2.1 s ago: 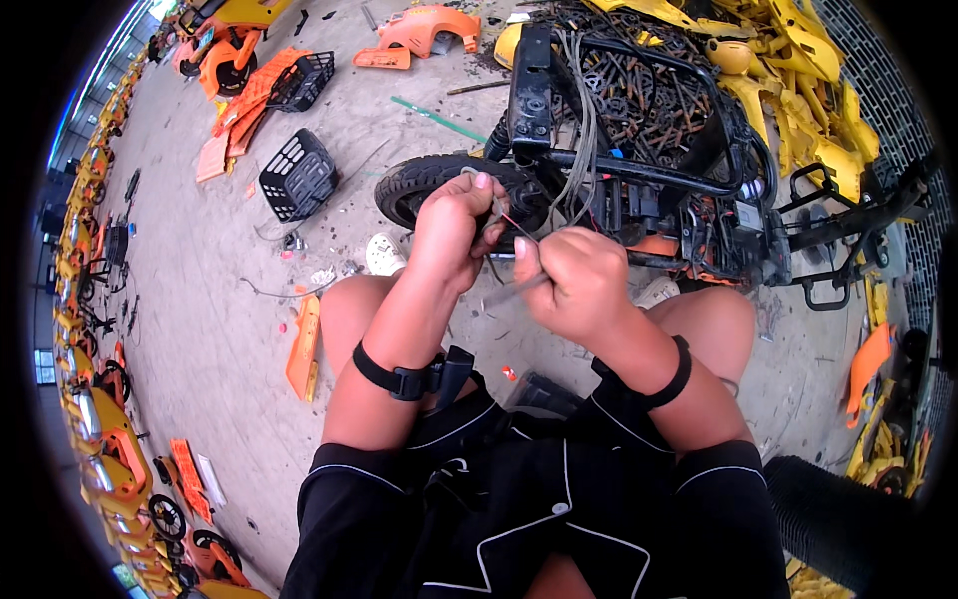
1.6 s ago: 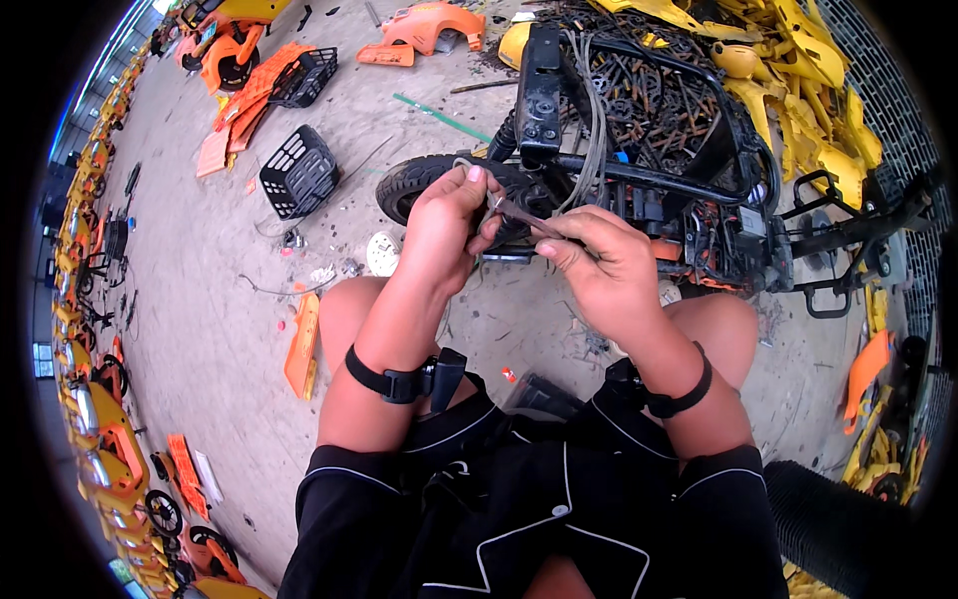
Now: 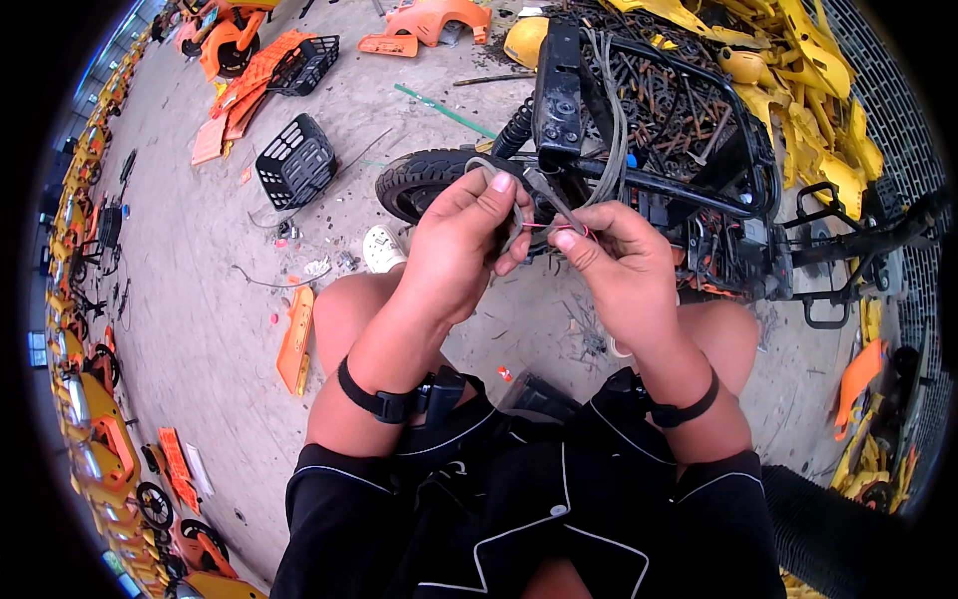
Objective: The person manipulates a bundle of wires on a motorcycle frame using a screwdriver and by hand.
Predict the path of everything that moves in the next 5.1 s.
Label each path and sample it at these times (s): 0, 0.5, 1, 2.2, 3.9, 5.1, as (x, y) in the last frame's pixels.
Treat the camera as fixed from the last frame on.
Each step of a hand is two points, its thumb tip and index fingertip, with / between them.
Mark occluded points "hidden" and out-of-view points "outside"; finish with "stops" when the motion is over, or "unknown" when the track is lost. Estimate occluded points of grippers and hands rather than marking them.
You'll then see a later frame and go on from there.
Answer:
long screwdriver with black handle: (573, 222) (572, 206) (560, 201) (503, 260) (806, 570) hidden
grey cable with pink inner wire: (518, 222) (522, 220) (522, 209) (496, 208) (444, 303) (491, 244)
left hand: (501, 172)/(522, 198) (506, 173)/(526, 196) (507, 167)/(523, 191) (485, 157)/(501, 166) (183, 155)/(185, 161) (230, 136)/(237, 135)
right hand: (566, 233)/(560, 221) (573, 225)/(558, 212) (563, 220)/(563, 219) (512, 260)/(537, 262) (804, 530)/(801, 538) unknown

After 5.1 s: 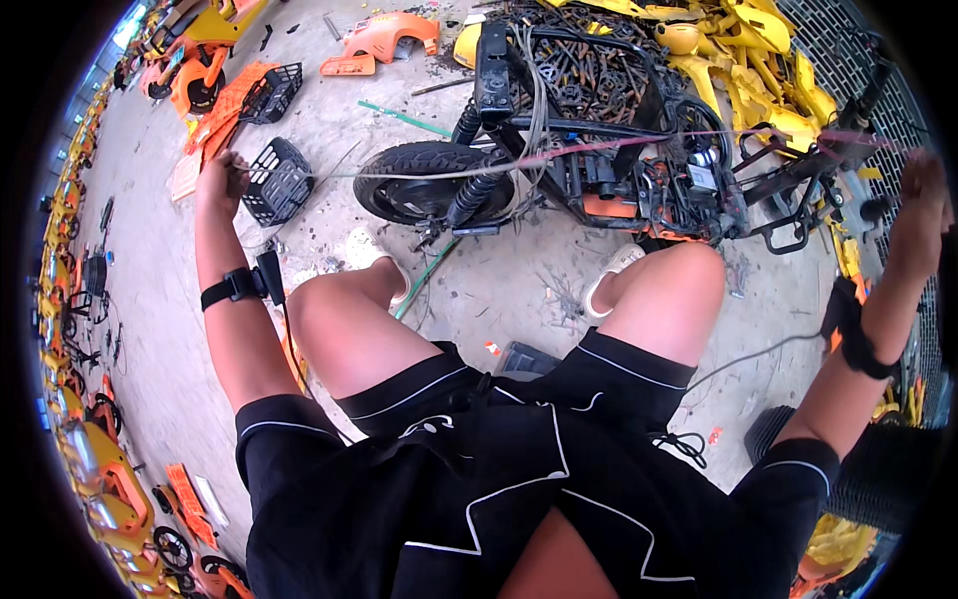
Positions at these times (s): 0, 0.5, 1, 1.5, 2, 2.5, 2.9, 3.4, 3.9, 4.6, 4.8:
long screwdriver with black handle: (916, 187) (781, 42) (752, 52) (690, 154) (556, 183) (569, 184) (548, 181) (570, 181) (522, 180) (458, 220) (427, 181)
grey cable with pink inner wire: (449, 174) (519, 209) (511, 239) (483, 203) (509, 188) (510, 165) (481, 161) (524, 193) (487, 183) (435, 197) (411, 188)
left hand: (226, 153)/(233, 151) (371, 166)/(347, 168) (529, 264)/(538, 250) (473, 218)/(482, 202) (501, 198)/(506, 180) (502, 167)/(485, 165) (473, 137)/(496, 156) (535, 223)/(545, 226) (504, 200)/(503, 198) (435, 229)/(440, 230) (428, 198)/(438, 200)

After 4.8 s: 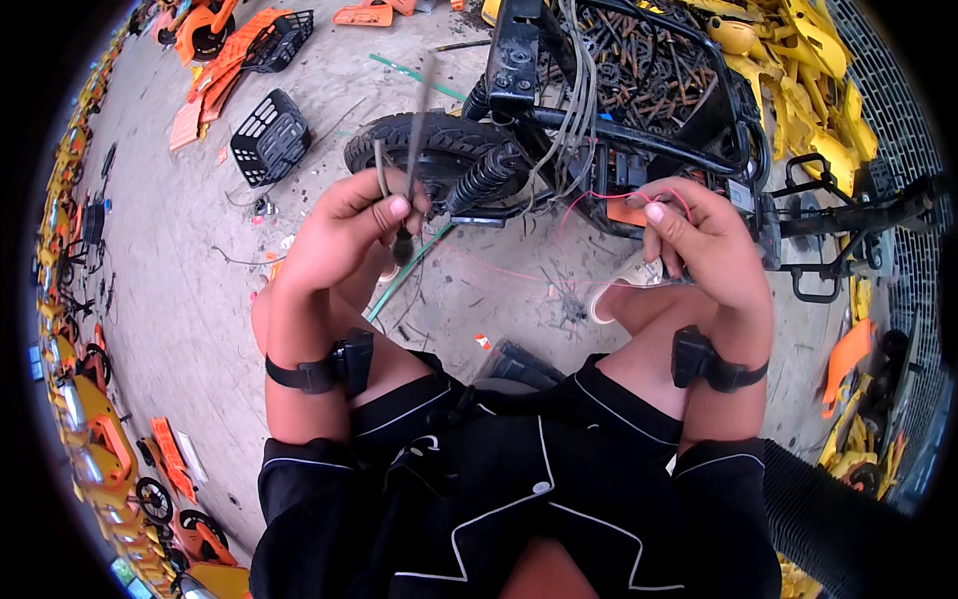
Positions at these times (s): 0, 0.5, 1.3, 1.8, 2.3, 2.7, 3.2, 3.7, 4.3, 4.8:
long screwdriver with black handle: (410, 180) (498, 154) (503, 152) (546, 155) (561, 153) (545, 160) (584, 158) (590, 160) (593, 158) (627, 159)
grey cable with pink inner wire: (386, 192) (458, 180) (473, 166) (444, 168) (460, 177) (479, 170) (509, 172) (501, 157) (535, 184) (547, 182)
left hand: (410, 204)/(423, 206) (486, 188)/(501, 193) (495, 169)/(522, 171) (433, 131)/(489, 121) (445, 165)/(509, 140) (474, 160)/(518, 135) (514, 177)/(530, 157) (499, 165)/(510, 159) (508, 198)/(522, 187) (536, 217)/(532, 188)
right hand: (653, 206)/(635, 210) (564, 256)/(575, 219) (498, 222)/(492, 188) (525, 182)/(519, 181) (511, 197)/(507, 192) (494, 216)/(504, 186) (524, 199)/(528, 181) (537, 195)/(534, 189) (555, 175)/(528, 177) (564, 168)/(561, 163)

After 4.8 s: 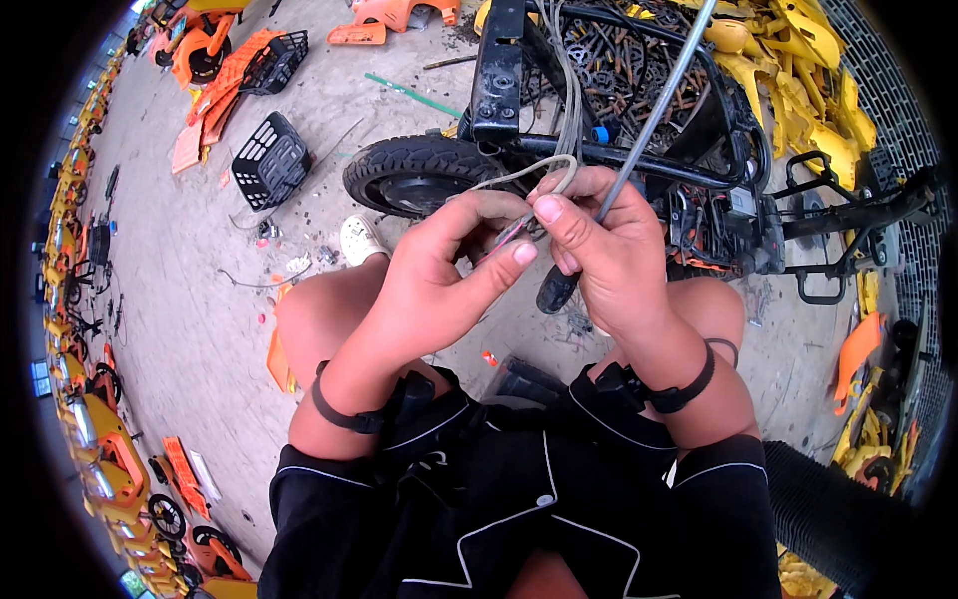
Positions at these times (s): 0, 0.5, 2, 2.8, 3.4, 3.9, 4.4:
long screwdriver with black handle: (617, 186) (614, 191) (567, 199) (565, 185) (832, 190) (875, 87) outside
grey cable with pink inner wire: (536, 213) (537, 229) (524, 238) (515, 208) (503, 107) (506, 84) (506, 96)
left hand: (527, 249)/(523, 219) (521, 252)/(523, 232) (499, 240)/(524, 227) (508, 220)/(512, 205) (482, 121)/(481, 98) (483, 94)/(488, 76) (481, 98)/(486, 86)
right hand: (552, 199)/(550, 193) (566, 200)/(559, 208) (535, 227)/(537, 243) (533, 211)/(533, 221) (837, 222)/(829, 97) unknown

